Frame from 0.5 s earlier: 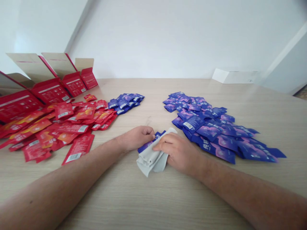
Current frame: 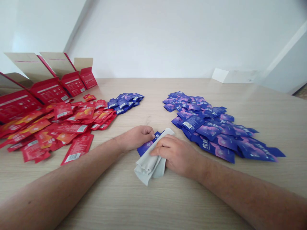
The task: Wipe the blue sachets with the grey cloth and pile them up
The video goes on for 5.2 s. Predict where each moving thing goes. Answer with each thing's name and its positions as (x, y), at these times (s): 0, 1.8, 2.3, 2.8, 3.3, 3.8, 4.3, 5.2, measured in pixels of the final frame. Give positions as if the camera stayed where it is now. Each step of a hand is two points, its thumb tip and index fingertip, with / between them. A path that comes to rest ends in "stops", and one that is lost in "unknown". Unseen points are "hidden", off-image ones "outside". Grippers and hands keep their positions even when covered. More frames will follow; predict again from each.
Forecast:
grey cloth: (153, 161) (158, 156) (158, 156) (158, 156) (155, 154) (152, 148) (147, 159) (148, 162)
blue sachet: (150, 145) (141, 148) (143, 149) (142, 149) (144, 148) (145, 145) (143, 147) (144, 148)
left hand: (157, 138)/(153, 141) (146, 139)/(143, 142) (147, 139)/(144, 142) (147, 140)/(145, 143) (149, 138)/(147, 142) (153, 137)/(151, 142) stops

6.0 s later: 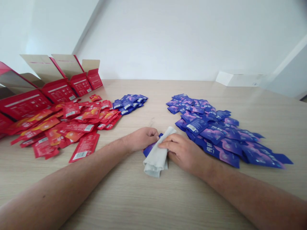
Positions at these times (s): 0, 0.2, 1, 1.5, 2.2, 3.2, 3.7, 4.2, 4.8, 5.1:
grey cloth: (158, 154) (154, 168) (155, 165) (158, 154) (161, 150) (170, 137) (156, 164) (157, 160) (156, 168) (157, 166)
right hand: (168, 152)/(157, 150) (164, 159)/(154, 158) (166, 158)/(155, 157) (168, 153)/(157, 150) (171, 148)/(161, 144) (175, 137)/(171, 131) (167, 157)/(157, 156) (167, 156)/(157, 154) (166, 159)/(157, 158) (167, 158)/(158, 157)

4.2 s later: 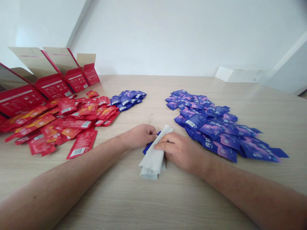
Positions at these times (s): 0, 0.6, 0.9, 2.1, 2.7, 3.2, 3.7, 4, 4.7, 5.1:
grey cloth: (155, 155) (153, 163) (154, 161) (154, 160) (153, 164) (156, 153) (154, 158) (156, 156) (157, 152) (155, 158)

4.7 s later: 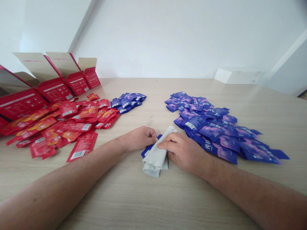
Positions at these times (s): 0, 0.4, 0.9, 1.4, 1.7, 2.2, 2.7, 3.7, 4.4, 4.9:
grey cloth: (157, 154) (155, 160) (154, 160) (156, 156) (158, 153) (159, 149) (163, 150) (169, 146) (163, 149) (155, 157)
blue sachet: (149, 149) (149, 151) (149, 151) (149, 149) (149, 149) (128, 108) (125, 98) (116, 101) stops
blue sachet: (172, 107) (172, 107) (172, 107) (172, 107) (172, 107) (172, 107) (172, 107) (180, 108) (146, 144) (147, 149)
left hand: (158, 141)/(155, 145) (158, 141)/(156, 144) (158, 141)/(155, 145) (158, 142)/(156, 145) (158, 142)/(156, 145) (127, 100)/(125, 104) (131, 100)/(130, 101) (187, 104)/(179, 106) (152, 142)/(147, 144) (156, 139)/(152, 143)
right hand: (166, 153)/(156, 150) (166, 155)/(156, 152) (166, 155)/(155, 153) (166, 154)/(155, 151) (167, 151)/(156, 149) (172, 145)/(161, 140) (174, 145)/(164, 142) (180, 142)/(169, 139) (174, 147)/(164, 141) (164, 153)/(155, 152)

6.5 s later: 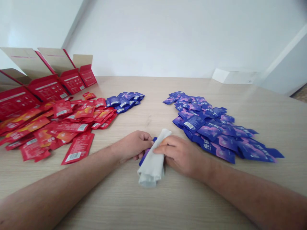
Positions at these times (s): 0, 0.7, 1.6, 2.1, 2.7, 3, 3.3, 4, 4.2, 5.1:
grey cloth: (153, 161) (152, 171) (156, 158) (153, 171) (156, 159) (156, 157) (156, 157) (155, 161) (154, 172) (155, 161)
right hand: (165, 156)/(153, 154) (163, 162)/(152, 161) (166, 155)/(155, 153) (164, 162)/(154, 161) (166, 156)/(155, 154) (167, 155)/(155, 153) (167, 155)/(155, 153) (166, 156)/(154, 155) (164, 162)/(154, 162) (166, 157)/(155, 155)

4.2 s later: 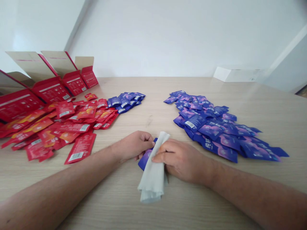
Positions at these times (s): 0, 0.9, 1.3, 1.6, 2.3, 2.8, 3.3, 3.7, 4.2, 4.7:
grey cloth: (154, 171) (155, 160) (156, 156) (154, 161) (154, 159) (155, 160) (153, 167) (153, 161) stops
right hand: (165, 161)/(154, 161) (166, 156)/(155, 154) (167, 154)/(155, 151) (166, 157)/(155, 155) (166, 156)/(155, 153) (166, 157)/(154, 154) (165, 158)/(155, 159) (166, 156)/(154, 154) stops

